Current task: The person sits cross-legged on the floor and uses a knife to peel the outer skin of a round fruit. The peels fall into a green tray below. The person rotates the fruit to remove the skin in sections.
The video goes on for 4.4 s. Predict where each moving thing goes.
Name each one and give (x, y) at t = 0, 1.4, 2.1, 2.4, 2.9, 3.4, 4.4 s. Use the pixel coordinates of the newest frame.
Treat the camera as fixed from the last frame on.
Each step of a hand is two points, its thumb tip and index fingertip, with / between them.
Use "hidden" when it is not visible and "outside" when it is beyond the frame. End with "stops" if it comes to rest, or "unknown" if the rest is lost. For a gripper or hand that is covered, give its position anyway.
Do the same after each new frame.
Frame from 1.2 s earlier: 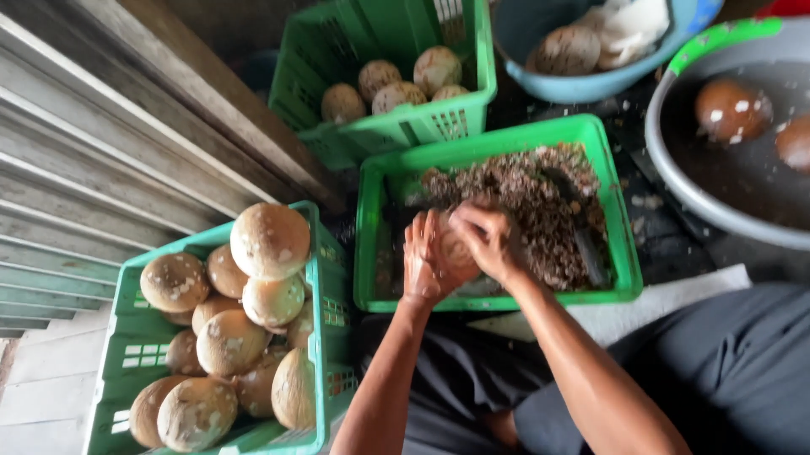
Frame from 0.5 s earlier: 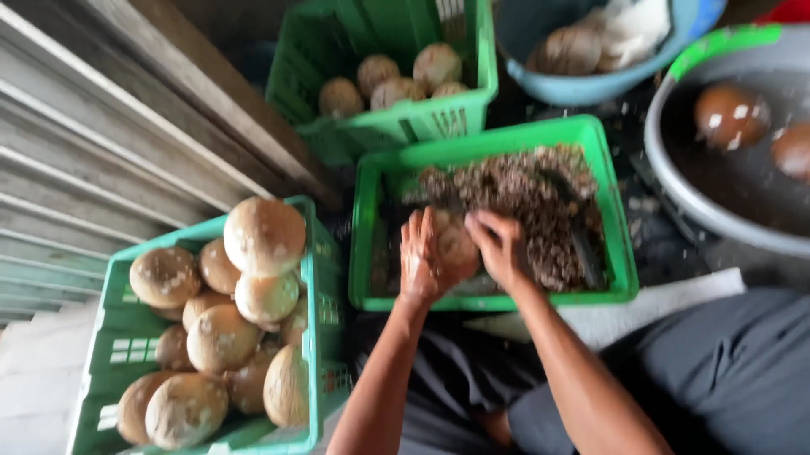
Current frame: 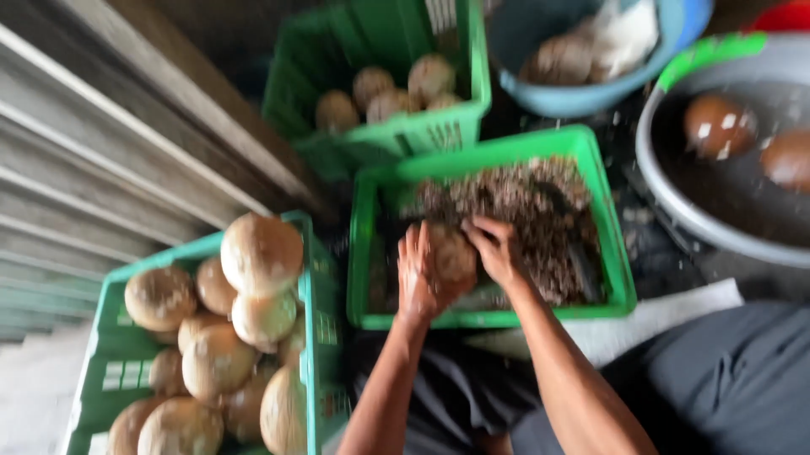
partly peeled coconut: (449, 258) (444, 251) (444, 239) (432, 235) (442, 236) (449, 230) (448, 240)
dark peeling knife: hidden (483, 225) (443, 206) (406, 220) (498, 202) (439, 200) (459, 207)
left hand: (471, 277)/(427, 218) (461, 261)/(415, 207) (468, 265)/(423, 214) (460, 254)/(419, 215) (467, 262)/(423, 212) (468, 256)/(428, 209) (471, 256)/(427, 210)
right hand: (455, 218)/(456, 218) (485, 222)/(482, 223) (445, 219)/(443, 220) (415, 234)/(420, 232) (502, 204)/(495, 204) (439, 212)/(443, 211) (448, 212)/(448, 212)

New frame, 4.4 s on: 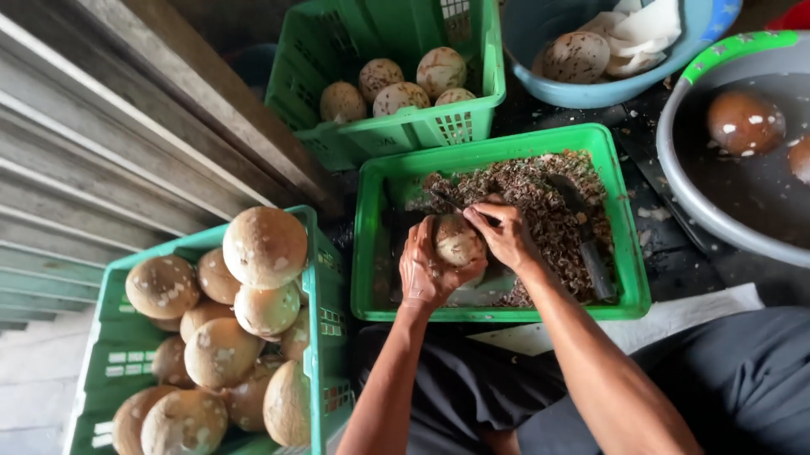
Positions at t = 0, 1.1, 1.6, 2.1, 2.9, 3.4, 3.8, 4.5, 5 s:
dark peeling knife: (471, 211) (513, 208) (485, 215) (474, 222) (450, 219) (439, 214) (435, 211) (485, 210) (434, 219)
left hand: (481, 263)/(437, 213) (477, 268)/(434, 211) (464, 273)/(415, 216) (460, 281)/(420, 205) (474, 274)/(424, 220) (476, 282)/(428, 227) (476, 279)/(427, 229) (479, 284)/(416, 222) (477, 281)/(431, 223)
right hand: (458, 216)/(458, 216) (517, 206)/(511, 206) (489, 221)/(486, 222) (476, 225)/(472, 225) (448, 219)/(450, 221) (439, 215)/(440, 213) (439, 223)/(439, 221) (480, 213)/(480, 215) (444, 233)/(445, 229)

